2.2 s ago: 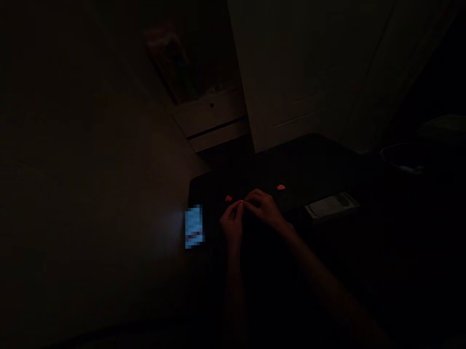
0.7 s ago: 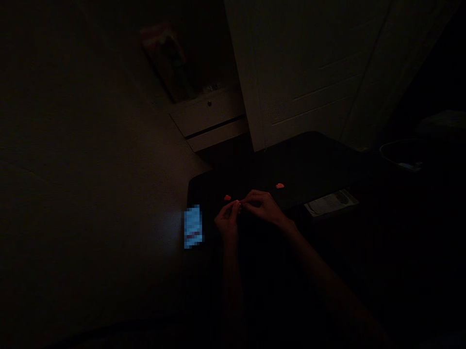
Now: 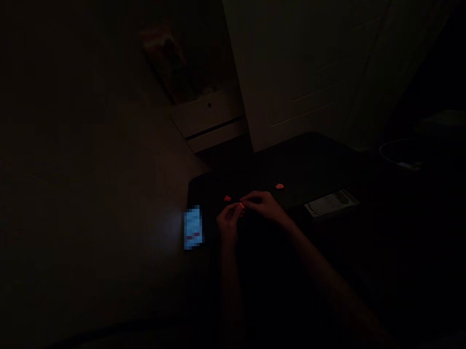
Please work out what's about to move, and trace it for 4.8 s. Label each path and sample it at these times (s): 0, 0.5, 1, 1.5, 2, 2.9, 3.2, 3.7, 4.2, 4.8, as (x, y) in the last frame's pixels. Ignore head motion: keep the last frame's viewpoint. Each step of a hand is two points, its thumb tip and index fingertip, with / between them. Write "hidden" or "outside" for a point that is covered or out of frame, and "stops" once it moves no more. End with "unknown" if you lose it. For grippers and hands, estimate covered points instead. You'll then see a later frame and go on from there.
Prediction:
small orange clay piece: (242, 205) (243, 205) (242, 203) (241, 202) (242, 202) (244, 197) (251, 189) (255, 193) stops
left hand: (241, 206)/(240, 204) (243, 205)/(241, 204) (241, 204)/(240, 202) (240, 203)/(238, 202) (242, 203)/(239, 200) (244, 204)/(245, 199) (246, 204)/(242, 195) (250, 199)/(248, 191) (253, 195)/(254, 193) (252, 197)/(253, 195)
right hand: (242, 203)/(241, 202) (243, 203)/(242, 202) (245, 202)/(240, 202) (243, 204)/(239, 205) (243, 202)/(241, 203) (243, 199)/(241, 199) (252, 190)/(249, 189) (258, 192)/(254, 190) stops

